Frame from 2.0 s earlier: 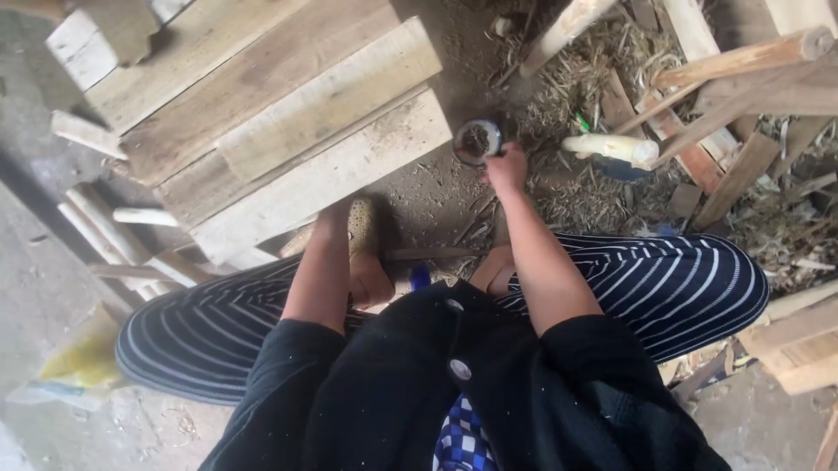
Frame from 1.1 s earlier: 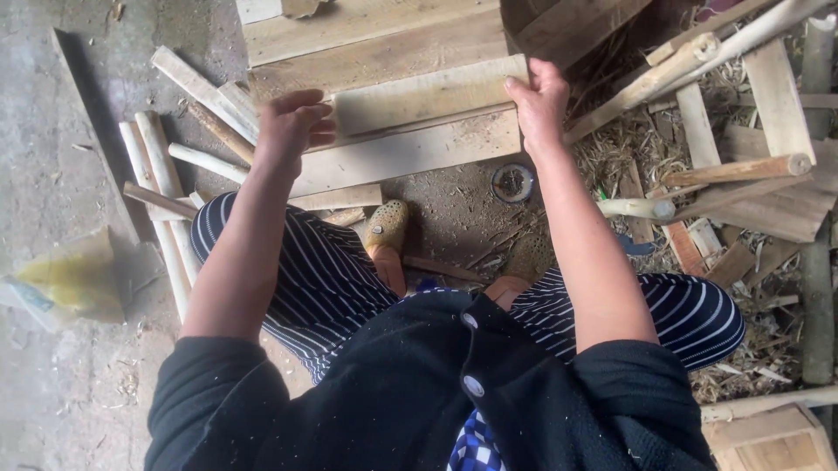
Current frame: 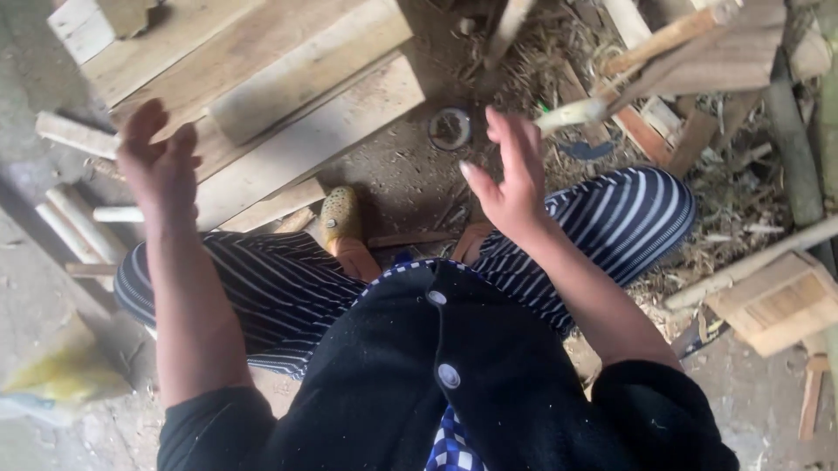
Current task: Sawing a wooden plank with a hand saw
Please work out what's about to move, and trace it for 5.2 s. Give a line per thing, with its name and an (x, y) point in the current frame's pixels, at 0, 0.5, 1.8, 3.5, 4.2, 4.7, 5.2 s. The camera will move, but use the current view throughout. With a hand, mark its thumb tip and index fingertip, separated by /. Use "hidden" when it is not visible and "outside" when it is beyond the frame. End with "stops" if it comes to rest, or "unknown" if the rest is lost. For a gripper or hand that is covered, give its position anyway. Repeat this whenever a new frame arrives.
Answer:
wide pale wooden plank: (310, 71) (310, 71) (317, 68) (294, 81) (309, 70) stops
left hand: (187, 127)/(158, 101) (254, 142)/(189, 97) (257, 153)/(233, 113) (220, 152)/(182, 129) (193, 154)/(178, 130) (210, 146)/(179, 116) (237, 148)/(180, 104)
right hand: (467, 155)/(493, 110) (553, 269)/(583, 227) (559, 231)/(571, 224) unknown

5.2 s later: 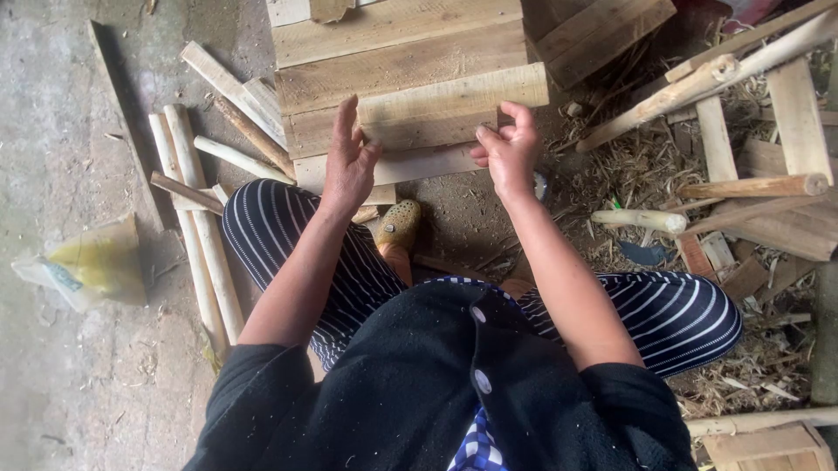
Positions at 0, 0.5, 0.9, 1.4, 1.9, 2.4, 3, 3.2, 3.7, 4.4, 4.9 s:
wide pale wooden plank: (452, 99) (452, 99) (459, 96) (641, 196) (737, 267) (732, 223) (726, 221) (722, 219) (736, 219) (757, 231) (764, 228)
short brown wooden slat: (432, 132) (440, 177) (495, 255) (553, 249) (553, 249) (553, 249) (553, 249) (553, 249) (553, 249) (553, 249) hidden
left hand: (376, 139)/(350, 88) (375, 139)/(367, 94) (383, 140)/(372, 101) (533, 250)/(515, 241) (654, 291)/(637, 283) (649, 258)/(656, 239) (652, 249)/(642, 246) (661, 247)/(650, 246) (678, 247)/(674, 245) (692, 257)/(687, 256) (671, 248)/(670, 250)
right hand: (479, 129)/(502, 104) (496, 177)/(500, 160) (519, 252)/(528, 221) (761, 252)/(788, 217) (806, 251)/(826, 256) (806, 210)/(818, 205) (809, 202)/(828, 196) (804, 200)/(824, 194) (804, 201)/(822, 194) (825, 217)/(832, 217) outside

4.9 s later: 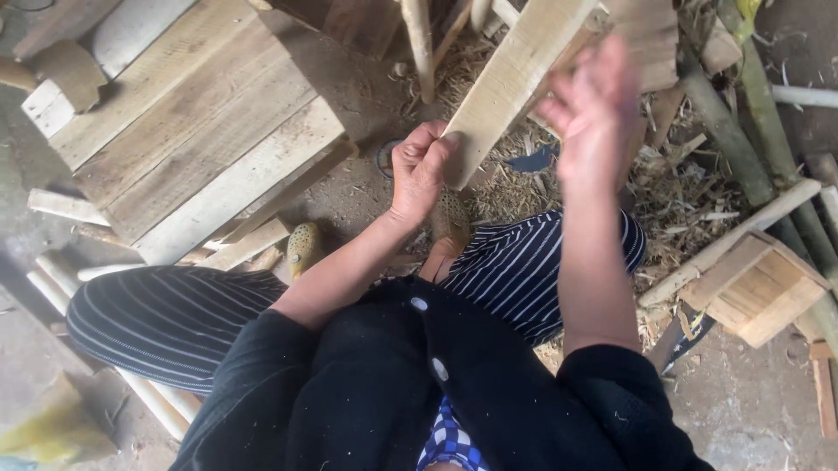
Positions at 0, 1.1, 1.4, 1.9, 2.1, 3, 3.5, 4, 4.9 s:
wide pale wooden plank: (516, 76) (456, 41) (368, 46) (332, 131) (333, 133) (334, 140) (334, 142) (310, 121) (293, 151)
left hand: (452, 136)/(457, 139) (418, 131)/(431, 127) (428, 150)/(414, 107) (416, 137)/(412, 131) (414, 133)/(407, 124) (409, 154)/(397, 138) (406, 156)/(396, 142) (360, 170)/(359, 164) (350, 128)/(336, 137)
right hand: (580, 64)/(604, 33) (433, 127)/(434, 115) (428, 133)/(435, 113) (385, 154)/(416, 117) (383, 155)/(414, 114) (408, 126)/(413, 121) (406, 132)/(406, 118) (396, 120)/(394, 116) (362, 130)/(360, 120)

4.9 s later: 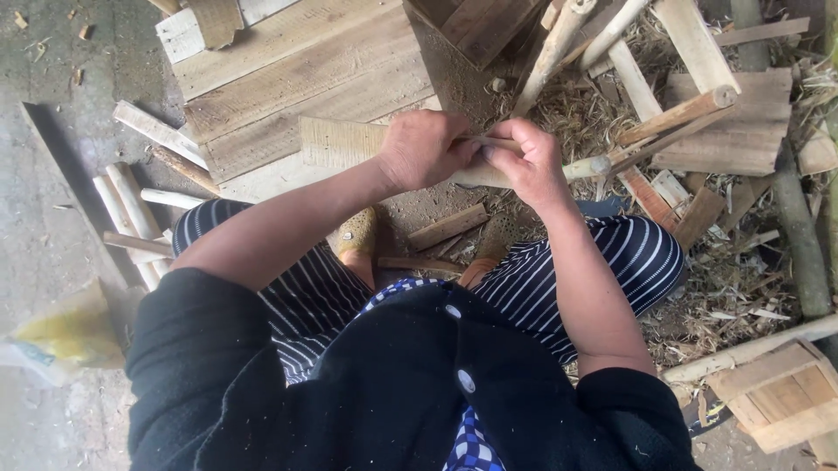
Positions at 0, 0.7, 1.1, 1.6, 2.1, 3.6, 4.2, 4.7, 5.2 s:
wide pale wooden plank: (412, 148) (356, 99) (360, 95) (360, 99) (359, 99) (375, 99) hidden hidden (363, 105)
left hand: (473, 141)/(454, 145) (394, 68)/(395, 76) (405, 71)/(393, 70) (404, 72)/(400, 65) (408, 75)/(397, 70) (389, 77)/(391, 71) unknown
right hand: (487, 148)/(487, 137) (489, 118)/(495, 100) (433, 112)/(441, 60) (433, 105)/(434, 67) (435, 118)/(438, 68) (548, 331)/(559, 330) (661, 288)/(678, 282) (506, 219)/(511, 204) (472, 228)/(464, 209)

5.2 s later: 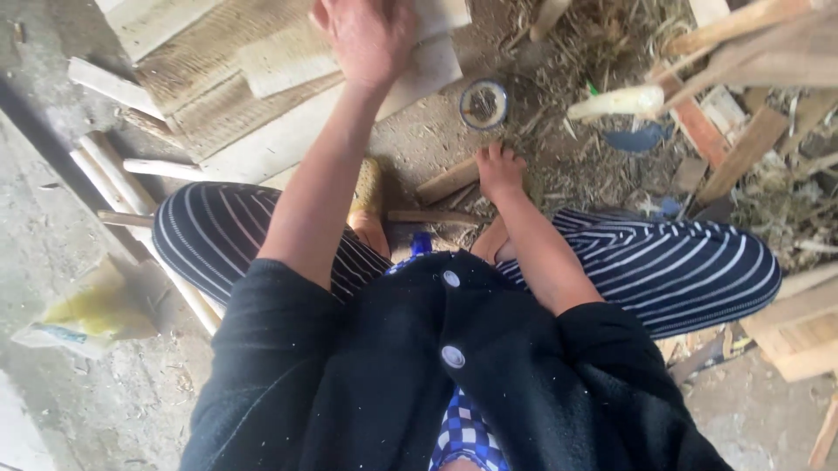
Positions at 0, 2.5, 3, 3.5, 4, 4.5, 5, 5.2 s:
wide pale wooden plank: (351, 42) hidden hidden (369, 40) (365, 40) (365, 49) (353, 51) (349, 52)
short brown wooden slat: (454, 178) (356, 92) (355, 87) (356, 85) (357, 93) (431, 201) (479, 231) (479, 231)
right hand: (491, 175)/(481, 152) (392, 75)/(406, 50) (394, 70)/(402, 45) (393, 69)/(416, 56) (397, 88)/(405, 72) (462, 174)/(451, 154) (644, 273)/(645, 235) (798, 306)/(808, 281)

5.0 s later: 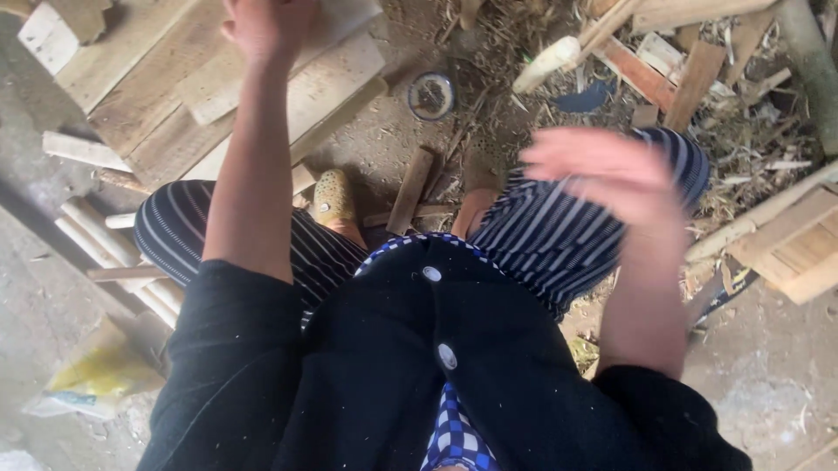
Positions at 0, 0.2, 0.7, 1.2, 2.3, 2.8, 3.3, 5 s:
wide pale wooden plank: (280, 56) (278, 59) (273, 49) (278, 52) (277, 50) (287, 39) (278, 46) (286, 53)
hand saw with wooden handle: hidden hidden (711, 299) (711, 299) (711, 299) (711, 299) (711, 310) (828, 389)
claw hammer: hidden hidden (577, 213) (577, 213) (579, 205) (538, 190) (538, 190) hidden
right hand: (568, 184)/(553, 143) (742, 197)/(746, 171) (575, 244)/(595, 239) (579, 244)/(596, 238) (563, 224)/(572, 225) (576, 219)/(586, 218) (645, 336)/(677, 363) outside

